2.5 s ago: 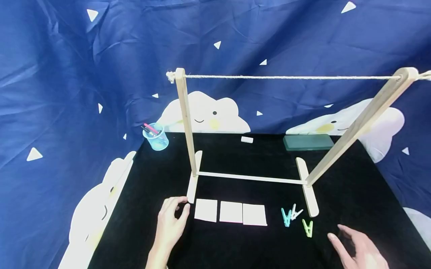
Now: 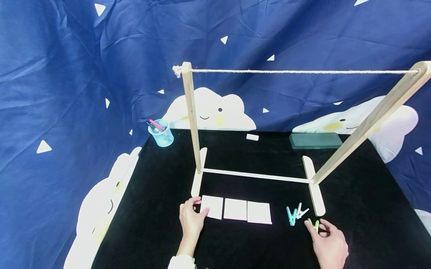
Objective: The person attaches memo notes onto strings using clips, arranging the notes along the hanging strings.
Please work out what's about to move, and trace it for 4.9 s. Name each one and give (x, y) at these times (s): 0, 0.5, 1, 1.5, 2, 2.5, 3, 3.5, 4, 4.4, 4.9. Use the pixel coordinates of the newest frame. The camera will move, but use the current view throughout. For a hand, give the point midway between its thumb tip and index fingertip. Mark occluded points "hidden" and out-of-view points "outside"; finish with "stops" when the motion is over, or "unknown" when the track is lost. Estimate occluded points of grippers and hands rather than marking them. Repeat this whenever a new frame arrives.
pink memo note: (212, 207) (213, 208) (214, 208) (210, 207) (211, 207) (212, 207) (215, 195) (221, 183) (227, 170) (228, 155) (234, 141)
green clothespin: (315, 226) (315, 226) (315, 227) (314, 227) (314, 227) (316, 227) (318, 227) (320, 223) (322, 213) (315, 200) (308, 181)
left hand: (209, 203) (209, 203) (209, 203) (206, 203) (208, 201) (209, 198) (211, 187) (217, 174) (222, 160) (223, 146) (226, 130)
right hand: (319, 220) (319, 221) (318, 221) (318, 220) (317, 220) (318, 220) (321, 221) (322, 217) (324, 206) (317, 194) (311, 179)

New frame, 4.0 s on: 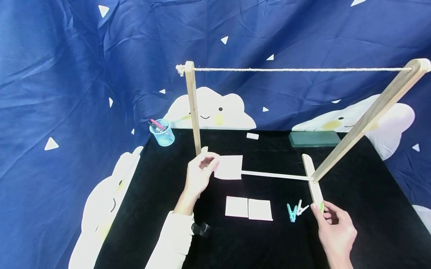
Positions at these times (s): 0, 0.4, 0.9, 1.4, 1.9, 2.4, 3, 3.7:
pink memo note: (228, 167) (230, 152) (235, 138) (233, 121) (236, 112) (239, 102) (236, 96) hidden
green clothespin: (322, 208) (315, 195) (308, 176) (304, 163) (306, 153) (303, 139) (290, 116) hidden
left hand: (224, 158) (224, 144) (227, 128) (224, 111) (226, 100) (228, 91) (225, 84) unknown
right hand: (323, 202) (317, 190) (310, 176) (308, 162) (311, 148) (310, 132) (297, 108) unknown

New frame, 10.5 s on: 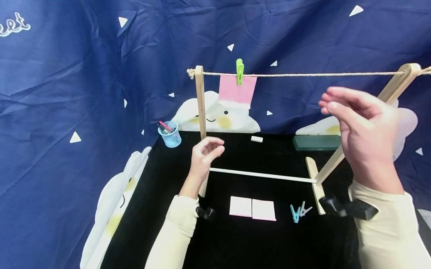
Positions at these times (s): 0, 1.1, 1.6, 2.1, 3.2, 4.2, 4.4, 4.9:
left hand: (227, 147) (226, 214) (231, 209) (235, 199) stops
right hand: (332, 100) (323, 224) (324, 221) (319, 212) (311, 204) stops

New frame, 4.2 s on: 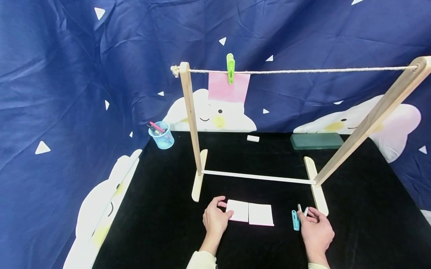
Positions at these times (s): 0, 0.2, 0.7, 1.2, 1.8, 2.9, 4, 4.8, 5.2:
pink memo note: (238, 211) (237, 210) (237, 211) (236, 211) (236, 212) (235, 210) (265, 161) (273, 134) (274, 124)
white clothespin: (303, 211) (303, 211) (302, 211) (305, 213) (308, 214) (310, 221) (315, 211) (329, 184) (332, 170)
left hand: (234, 204) (234, 205) (233, 204) (233, 204) (232, 204) (231, 202) (259, 149) (264, 122) (265, 114)
right hand: (310, 209) (310, 209) (310, 208) (314, 209) (315, 209) (316, 214) (319, 204) (332, 175) (335, 158)

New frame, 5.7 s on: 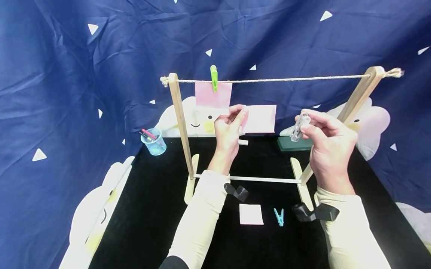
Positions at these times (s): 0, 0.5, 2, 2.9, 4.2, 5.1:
pink memo note: (259, 119) (258, 113) (262, 104) (262, 101) (260, 101) (258, 102)
white clothespin: (300, 128) (290, 110) (276, 71) (269, 70) (266, 80) (264, 80)
left hand: (250, 109) (250, 103) (248, 92) (249, 90) (249, 88) (248, 92)
right hand: (308, 118) (299, 99) (284, 60) (276, 59) (273, 70) (270, 75)

